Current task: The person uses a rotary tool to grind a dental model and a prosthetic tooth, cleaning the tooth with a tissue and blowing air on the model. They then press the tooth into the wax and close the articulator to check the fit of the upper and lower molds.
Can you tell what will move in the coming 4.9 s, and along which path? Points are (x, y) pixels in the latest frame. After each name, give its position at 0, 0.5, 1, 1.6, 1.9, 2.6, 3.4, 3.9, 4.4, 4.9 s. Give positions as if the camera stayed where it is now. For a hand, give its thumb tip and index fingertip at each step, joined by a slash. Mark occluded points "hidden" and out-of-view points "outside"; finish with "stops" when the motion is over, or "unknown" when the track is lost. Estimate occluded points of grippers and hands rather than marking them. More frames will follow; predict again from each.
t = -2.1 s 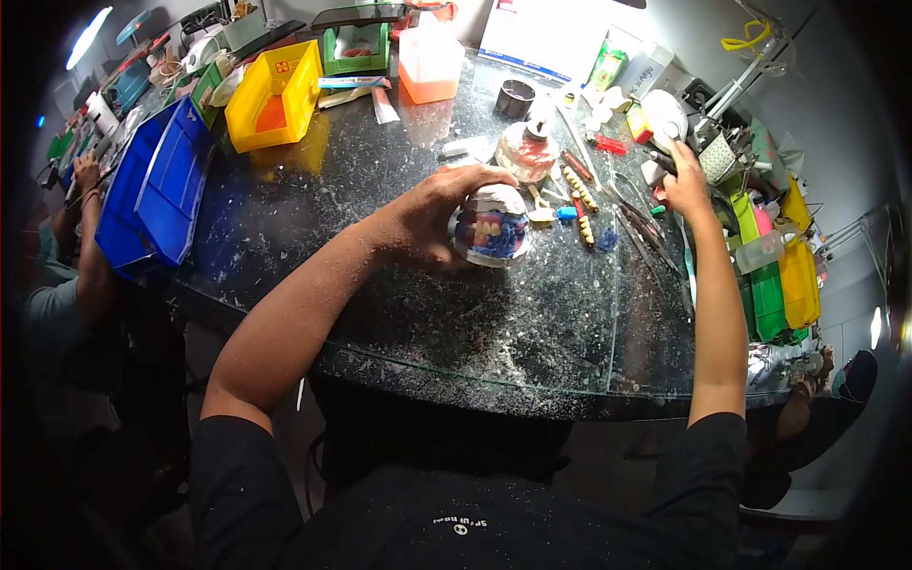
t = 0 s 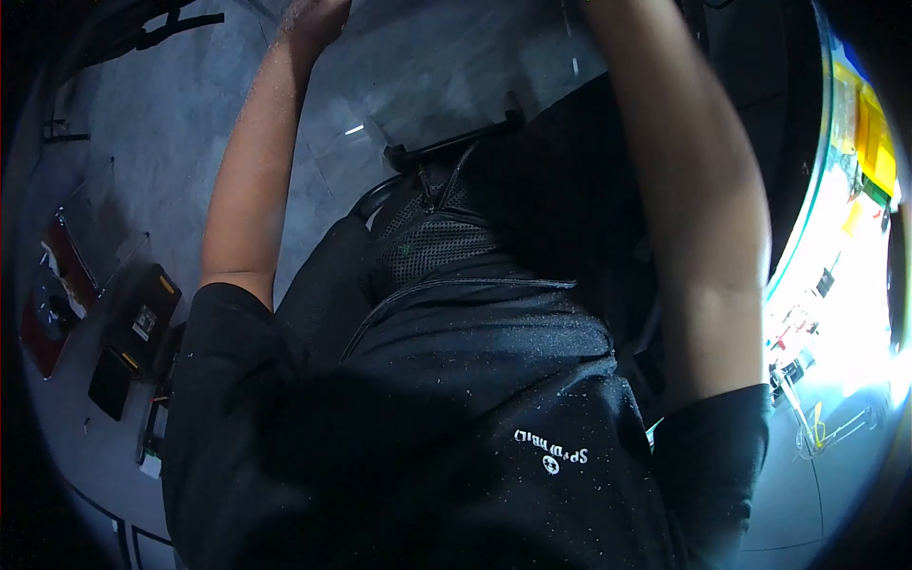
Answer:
dental articulator with blue and pink models: hidden (289, 48) (243, 83) (197, 112) (189, 121) (188, 117) (202, 101) (204, 92) (188, 106) (204, 101)
metal air blow gun: hidden (632, 42) (246, 216) (261, 237) (238, 277) (220, 289) (264, 361) (247, 205) outside outside

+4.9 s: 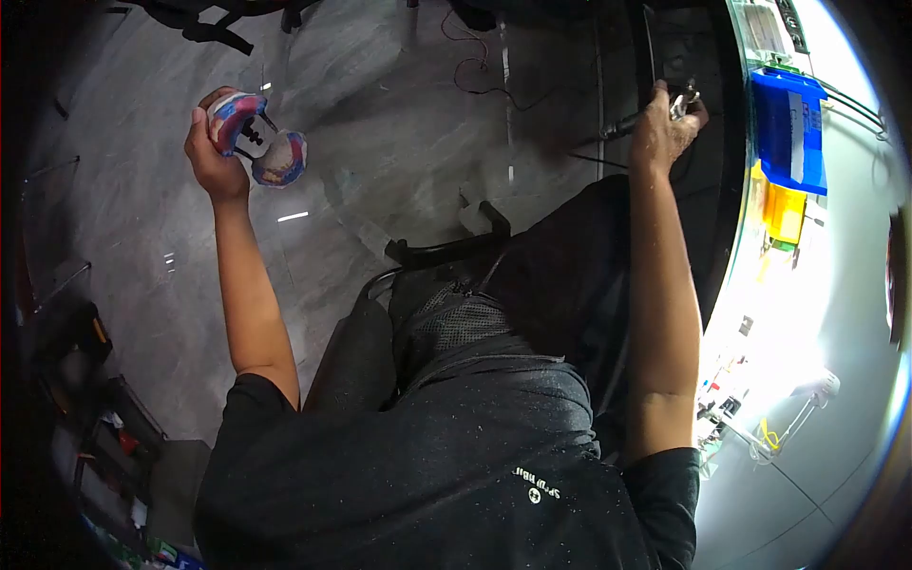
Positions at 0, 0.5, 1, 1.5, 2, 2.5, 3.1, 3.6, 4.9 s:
dental articulator with blue and pink models: (259, 138) (268, 133) (698, 131) (743, 366) (745, 385) (746, 390) (745, 391) (735, 370) (733, 364)
metal air blow gun: (675, 107) (652, 85) hidden hidden hidden hidden hidden hidden hidden
red strip of prosthetic teeth: hidden hidden hidden hidden hidden (729, 404) (729, 404) (729, 404) (707, 407)
right hand: (659, 78)/(684, 96) (628, 84)/(665, 91) (634, 351)/(644, 346) (718, 427)/(740, 424) (731, 402)/(737, 403) (729, 404)/(735, 403) (728, 404)/(734, 404) (721, 403)/(724, 403) (699, 412)/(703, 414)

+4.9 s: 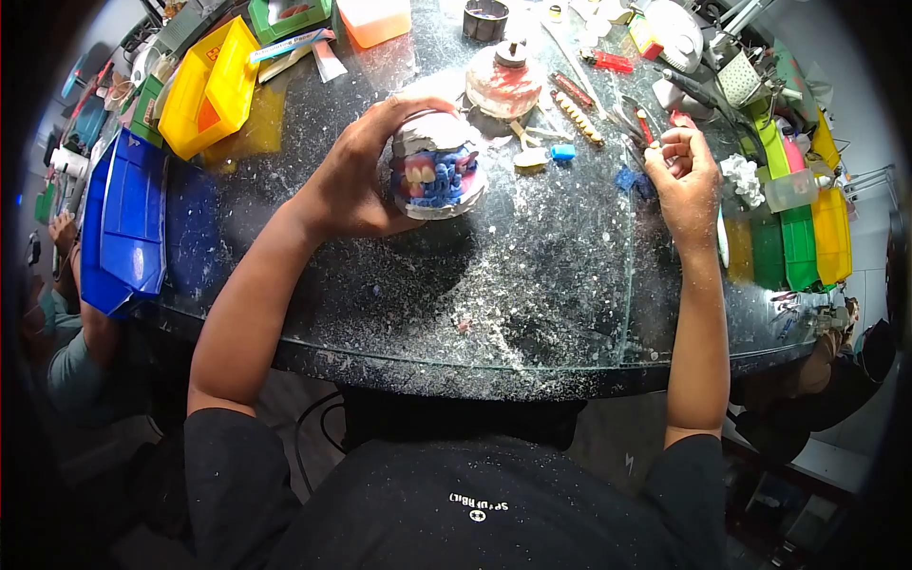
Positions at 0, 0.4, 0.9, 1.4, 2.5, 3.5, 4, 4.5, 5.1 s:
dental articulator with blue and pink models: (436, 167) (435, 167) (441, 163) (436, 159) (436, 158) (423, 145) (412, 121) (411, 129) (402, 136)
dark strip of prosthetic teeth: (577, 118) (577, 118) (577, 118) (577, 118) (577, 118) (579, 118) (594, 146) (561, 202) (569, 202)
red strip of prosthetic teeth: (646, 130) (663, 129) (628, 159) (628, 159) (619, 149) stops
left hand: (433, 207)/(451, 109) (433, 206)/(451, 103) (432, 201)/(449, 107) (434, 191)/(439, 107) (425, 193)/(434, 100) (336, 85)/(407, 70) (336, 72)/(389, 58) (304, 85)/(356, 52) (286, 88)/(358, 65)
right hand: (652, 153)/(664, 141) (665, 151)/(675, 141) (645, 149)/(658, 146) (648, 145)/(652, 153) (625, 161)/(632, 152) (607, 128)/(614, 121) (612, 180)/(621, 168) (585, 204)/(594, 176) (578, 212)/(588, 202)

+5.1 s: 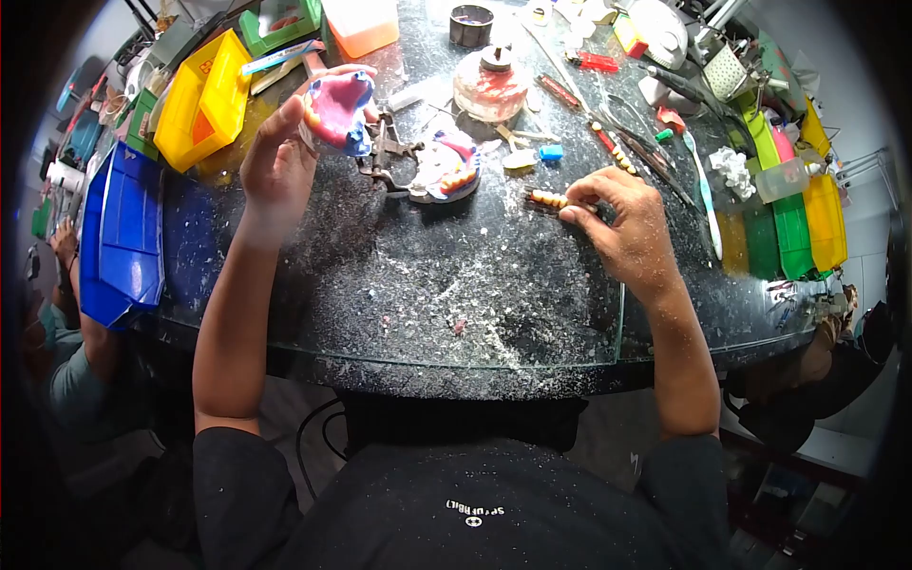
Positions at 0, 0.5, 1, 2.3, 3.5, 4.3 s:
crumpled white tissue: (731, 171) (731, 171) (731, 171) (357, 238) (399, 231) (469, 249)
single prosthetic tooth: hidden hidden hidden (539, 57) (488, 84) hidden
left hand: (279, 99)/(347, 74) (252, 75)/(343, 60) (244, 76)/(326, 56) (328, 290)/(317, 276) (335, 266)/(348, 248) (404, 293)/(435, 247)
right hand: (568, 210)/(577, 200) (571, 210)/(578, 203) (579, 196)/(586, 186) (552, 59)/(542, 54) (518, 106)/(505, 99) (444, 275)/(442, 254)

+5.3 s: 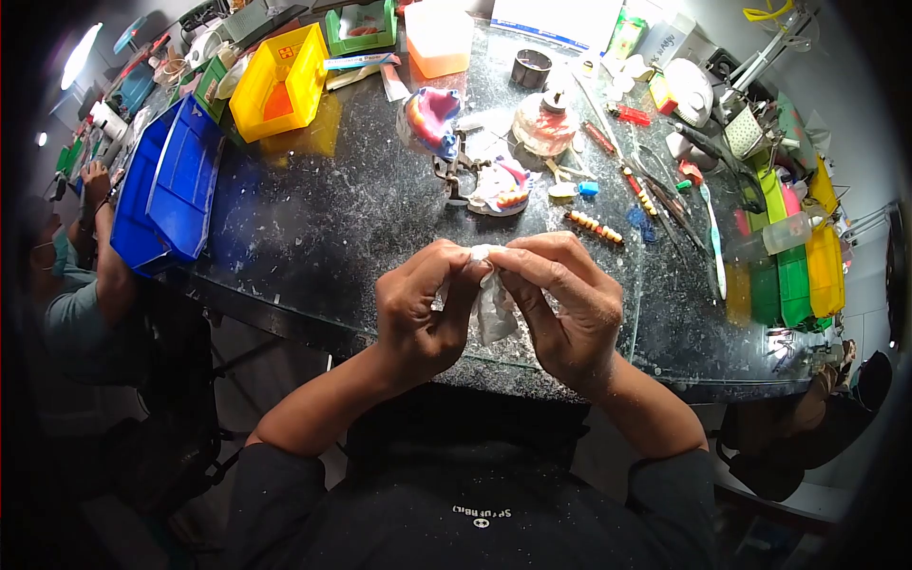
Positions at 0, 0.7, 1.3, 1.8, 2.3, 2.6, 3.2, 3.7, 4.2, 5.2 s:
crumpled white tissue: (487, 289) (492, 285) (474, 277) (474, 276) (475, 276) (466, 256) (355, 196) (344, 139) stops
single prosthetic tooth: (482, 252) (563, 188) (602, 157) (578, 108) (565, 91) (569, 119) (577, 207) (610, 280) (638, 255) (589, 231)
left hand: (483, 266)/(477, 271) (487, 257)/(482, 254) (462, 246)/(457, 251) (464, 250)/(459, 252) (463, 249)/(458, 250) (446, 234)/(452, 236) (346, 193)/(340, 169) (586, 292)/(597, 276) (632, 267)/(644, 265) (588, 245)/(590, 238)
right hand: (506, 278)/(497, 252) (560, 220)/(546, 201) (623, 159)/(607, 147) (591, 108)/(585, 102) (570, 92)/(569, 88) (544, 160)/(536, 149) (588, 209)/(579, 203) (624, 277)/(622, 264) (648, 276)/(647, 258) (693, 188)/(686, 178)

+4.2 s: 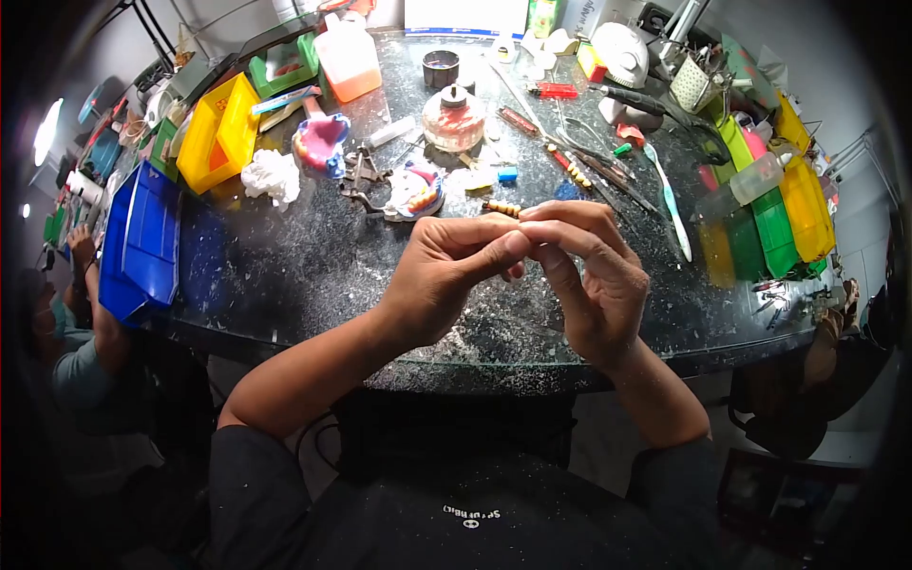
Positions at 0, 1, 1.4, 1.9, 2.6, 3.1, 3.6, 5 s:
single prosthetic tooth: (524, 231) (478, 217) (486, 227) (479, 223) (475, 204) (480, 164) (457, 192) (468, 221)
small green cap: (623, 150) (617, 149) (557, 31) (491, 12) (485, 9) (485, 9) (485, 9) hidden
black rotary handpiece: (637, 101) (637, 101) (637, 101) (637, 101) (637, 100) (524, 176) (501, 235) (516, 223)
left hand: (518, 245)/(541, 240) (477, 232)/(483, 223) (482, 243)/(488, 234) (474, 241)/(480, 231) (464, 214)/(475, 209) (470, 178)/(481, 165) (460, 204)/(468, 190) (467, 222)/(470, 203)
right hand: (539, 250)/(530, 232) (631, 150)/(622, 140) (570, 46)/(564, 33) (505, 13)/(510, 4) (637, 109)/(618, 85) (524, 179)/(499, 125) (492, 255)/(462, 181) (467, 251)/(522, 246)

